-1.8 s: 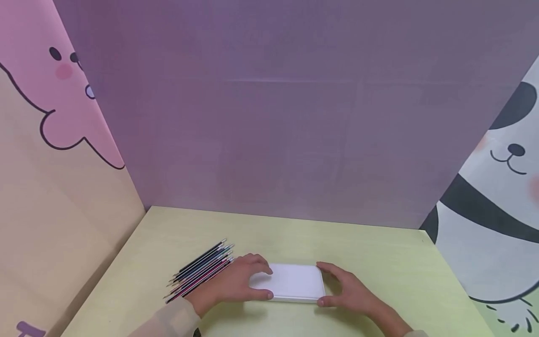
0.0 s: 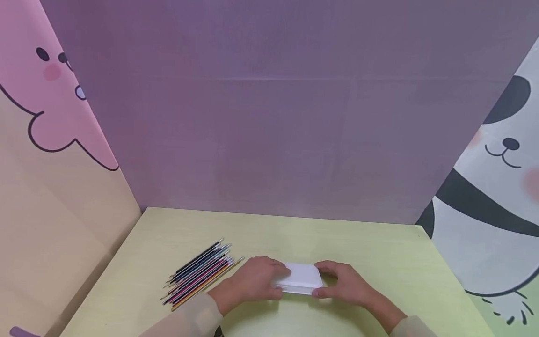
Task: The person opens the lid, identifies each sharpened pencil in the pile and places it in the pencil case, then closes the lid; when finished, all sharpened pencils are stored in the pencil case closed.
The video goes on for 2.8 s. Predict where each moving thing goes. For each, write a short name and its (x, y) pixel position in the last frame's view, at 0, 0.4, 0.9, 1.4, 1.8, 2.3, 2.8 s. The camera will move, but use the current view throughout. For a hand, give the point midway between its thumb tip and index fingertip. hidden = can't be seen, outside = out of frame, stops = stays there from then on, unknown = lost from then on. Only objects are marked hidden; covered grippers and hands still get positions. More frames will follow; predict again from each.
left hand: (293, 279) (289, 282) (289, 280) (286, 273) (267, 264) (265, 244) (263, 232)

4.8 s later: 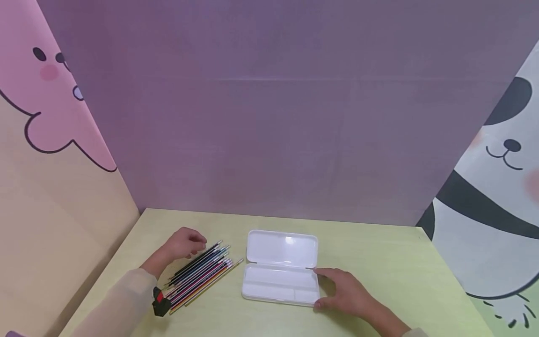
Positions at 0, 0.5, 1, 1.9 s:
left hand: (218, 242) (213, 252) (212, 252) (216, 247)

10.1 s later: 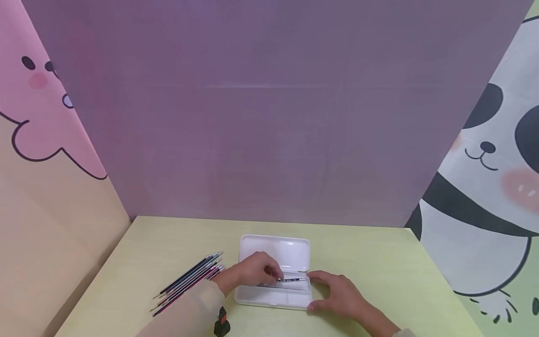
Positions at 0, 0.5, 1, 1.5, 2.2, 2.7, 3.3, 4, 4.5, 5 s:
left hand: (289, 277) (287, 280) (288, 279) (284, 276) (251, 261) (219, 256) (208, 260) stops

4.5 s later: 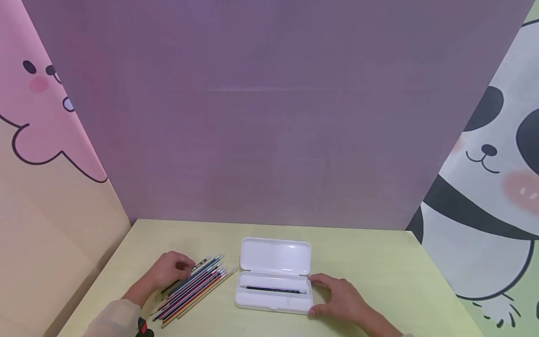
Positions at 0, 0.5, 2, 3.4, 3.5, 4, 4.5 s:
dark navy pencil with white lettering: (182, 275) (181, 270) (271, 275) (274, 287) stops
left hand: (206, 267) (204, 263) (285, 272) (284, 281) (285, 282) (261, 269) (213, 260)

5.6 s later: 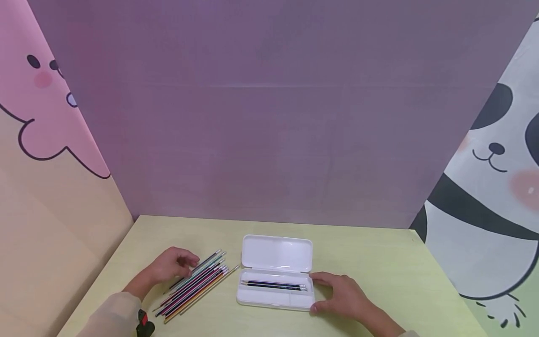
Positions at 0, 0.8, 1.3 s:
blue striped pencil: (194, 271) (194, 267) (204, 256)
left hand: (209, 264) (207, 264) (218, 254)

